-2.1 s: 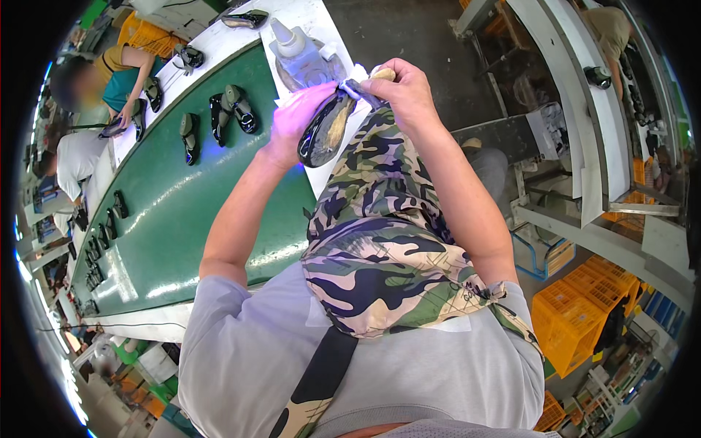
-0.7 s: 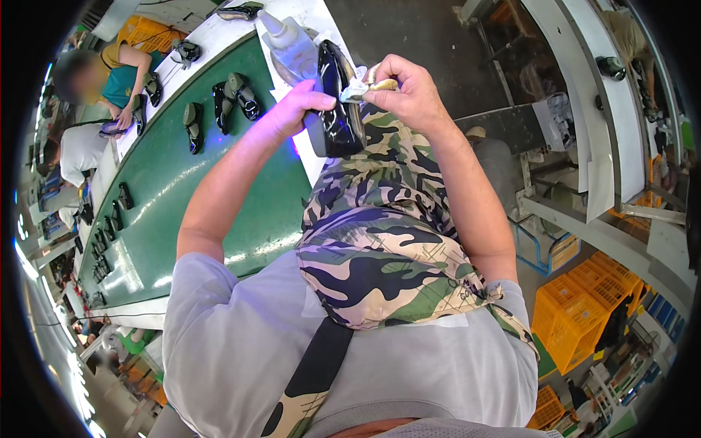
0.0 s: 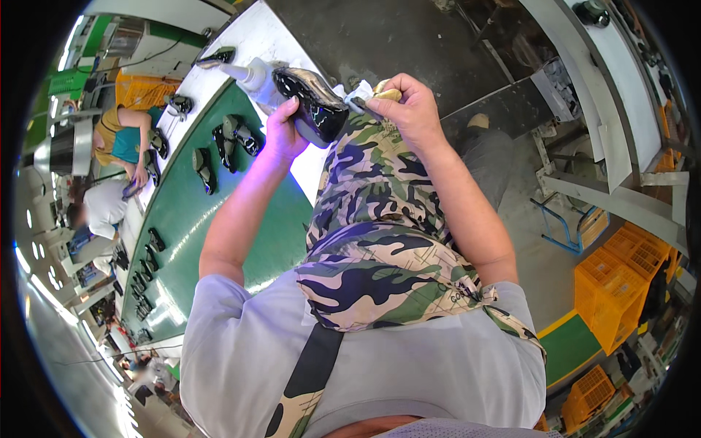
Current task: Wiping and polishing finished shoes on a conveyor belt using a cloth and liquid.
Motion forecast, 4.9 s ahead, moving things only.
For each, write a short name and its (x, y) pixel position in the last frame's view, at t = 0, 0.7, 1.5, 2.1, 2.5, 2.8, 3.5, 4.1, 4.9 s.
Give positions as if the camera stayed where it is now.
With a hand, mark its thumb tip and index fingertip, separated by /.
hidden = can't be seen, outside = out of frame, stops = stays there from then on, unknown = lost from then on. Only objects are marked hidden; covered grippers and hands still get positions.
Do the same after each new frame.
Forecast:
cloth-wrapped brush: (370, 96) (453, 98) (470, 95) (491, 104) (492, 85) (448, 70) (449, 71) (394, 70) (299, 94)
glossy black shoe: (311, 104) hidden (645, 83) stops
glossy black shoe: (204, 170) (204, 170) (204, 170) (204, 170) (204, 170) (204, 170) (204, 170) (212, 142) (228, 174)
glossy black shoe: (225, 148) (225, 148) (225, 148) (225, 148) (225, 139) (239, 169) (215, 217) stops
glossy black shoe: (243, 136) (243, 136) (243, 136) (243, 136) (243, 136) (243, 136) (266, 210) (229, 246) (229, 246)
right hand: (372, 104)/(383, 99) (453, 99)/(457, 103) (473, 96)/(475, 94) (499, 103)/(497, 102) (498, 82)/(497, 82) (457, 67)/(455, 66) (454, 65)/(453, 65) (392, 71)/(397, 65) (305, 98)/(305, 97)

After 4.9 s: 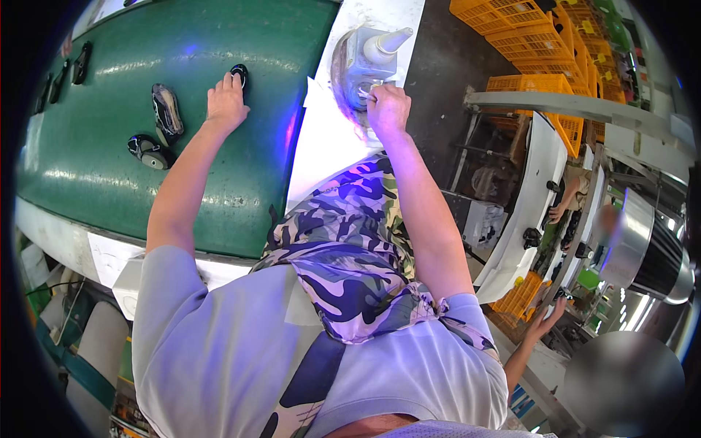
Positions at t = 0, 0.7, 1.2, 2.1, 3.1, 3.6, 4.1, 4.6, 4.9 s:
cloth-wrapped brush: (372, 92) (387, 112) (437, 149) (442, 169) (448, 165) (427, 179) (440, 205) (463, 193) (474, 207)
glossy black shoe: (237, 80) (258, 112) (379, 150) (396, 188) (397, 182) (397, 168) (400, 164) (434, 157) (506, 178)
left hand: (244, 106)/(235, 75) (260, 116)/(265, 111) (385, 151)/(393, 123) (394, 171)/(419, 151) (379, 196)/(394, 166) (389, 161)/(394, 148) (398, 144)/(401, 138) (424, 150)/(433, 120) (488, 179)/(500, 142)
right hand: (373, 100)/(374, 99) (390, 112)/(395, 115) (433, 150)/(444, 151) (442, 174)/(451, 170) (447, 170)/(458, 173) (424, 185)/(436, 186) (438, 211)/(449, 213) (454, 195)/(462, 198) (470, 211)/(471, 210)

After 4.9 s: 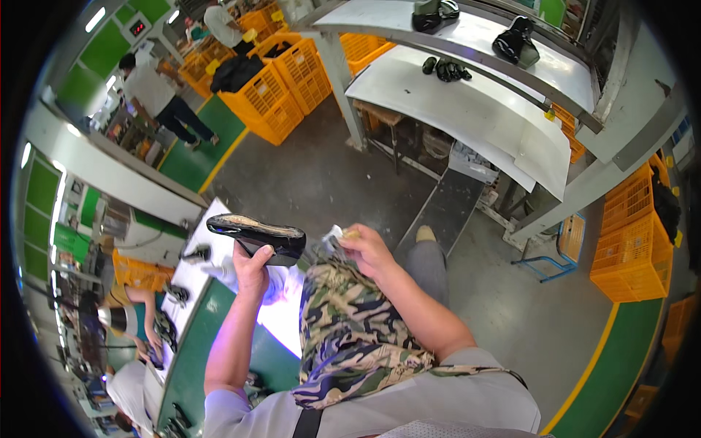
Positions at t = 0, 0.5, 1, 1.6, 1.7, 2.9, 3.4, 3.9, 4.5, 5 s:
cloth-wrapped brush: (338, 235) (377, 228) (387, 224) (392, 228) (395, 224) (306, 248) (268, 260) (264, 273) (256, 260) (268, 280)
glossy black shoe: (259, 238) outside hidden hidden hidden hidden hidden hidden hidden hidden
glossy black shoe: (237, 373) (237, 373) (237, 373) (237, 373) (245, 363) (222, 333) (248, 325) (252, 315) (264, 307) (259, 313)
left hand: (268, 248)/(254, 225) outside (357, 53)/(345, 33) (261, 377)/(262, 385) (257, 361)/(249, 370) (239, 333)/(229, 317) (265, 307)/(246, 294) (267, 299)/(251, 283) (285, 324)/(281, 302) (270, 320)/(281, 296)
right hand: (339, 243)/(344, 237) (379, 227)/(384, 227) (389, 225)/(392, 223) (396, 224)/(393, 224) (397, 219)/(394, 219) (309, 251)/(311, 243) (269, 264)/(273, 257) (265, 277)/(268, 269) (260, 263)/(265, 255) (273, 282)/(276, 275)

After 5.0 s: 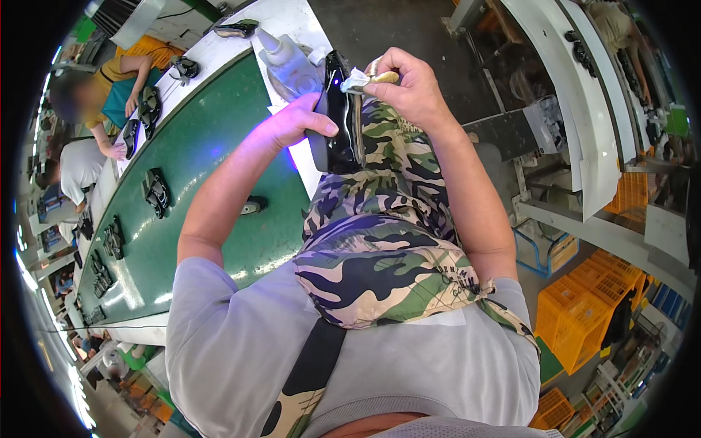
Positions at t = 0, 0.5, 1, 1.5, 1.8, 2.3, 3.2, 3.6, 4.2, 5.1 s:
cloth-wrapped brush: (365, 80) (372, 108) (392, 115) (419, 98) (446, 96) (450, 115) (462, 118) (451, 122) (459, 105) (370, 54)
glossy black shoe: (341, 114) (342, 108) (350, 114) (365, 99) (402, 32) hidden hidden hidden hidden hidden
glossy black shoe: (252, 206) (252, 206) (252, 206) (252, 206) (252, 206) (252, 206) (252, 206) (260, 200) (257, 179) (306, 118)
left hand: (333, 130)/(353, 109) (334, 106)/(351, 96) (335, 98)/(356, 96) (338, 84)/(370, 88) (383, 24)/(402, 14) unknown
right hand: (369, 86)/(381, 81) (379, 118)/(392, 109) (397, 124)/(413, 117) (420, 107)/(439, 106) (442, 101)/(452, 102) (447, 115)/(453, 116) (465, 117)/(468, 118) (455, 117)/(459, 118) (462, 101)/(467, 104) (372, 60)/(384, 53)

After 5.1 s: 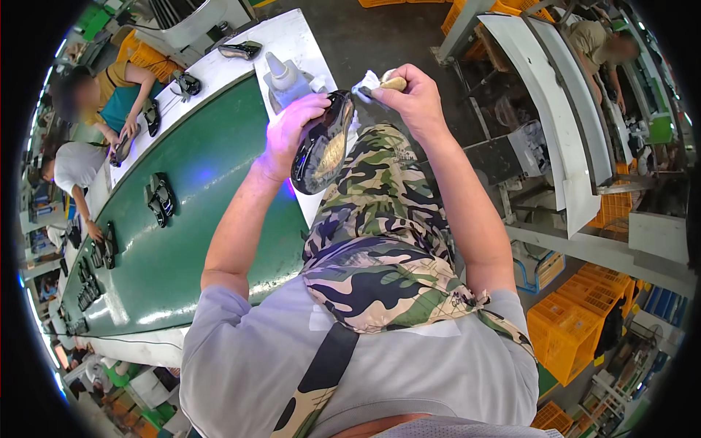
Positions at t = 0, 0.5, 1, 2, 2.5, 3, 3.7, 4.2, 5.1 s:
cloth-wrapped brush: (376, 85) (359, 99) (376, 85) (373, 124) (386, 138) (398, 132) (452, 123) (444, 150) (443, 149)
glossy black shoe: (323, 142) (324, 137) (351, 129) (353, 130) (365, 145) (362, 142) (458, 95) hidden hidden
left hand: (326, 124)/(322, 107) (329, 122)/(327, 103) (346, 161)/(346, 120) (341, 124)/(352, 122) (343, 128)/(355, 127) (324, 121)/(350, 119) (378, 80)/(377, 60) unknown
right hand: (377, 91)/(388, 85) (360, 104)/(371, 97) (379, 94)/(392, 86) (378, 131)/(389, 124) (392, 145)/(406, 139) (398, 144)/(412, 140) (453, 129)/(458, 131) (447, 152)/(448, 153) (445, 150)/(447, 152)

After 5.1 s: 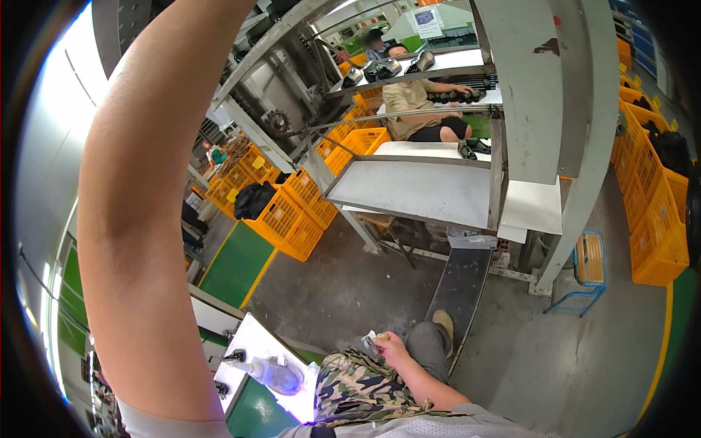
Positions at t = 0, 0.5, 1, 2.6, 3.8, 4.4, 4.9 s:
right hand: (375, 339)/(380, 338) (374, 338)/(379, 337) (378, 338)/(383, 337) (388, 333)/(391, 333) stops

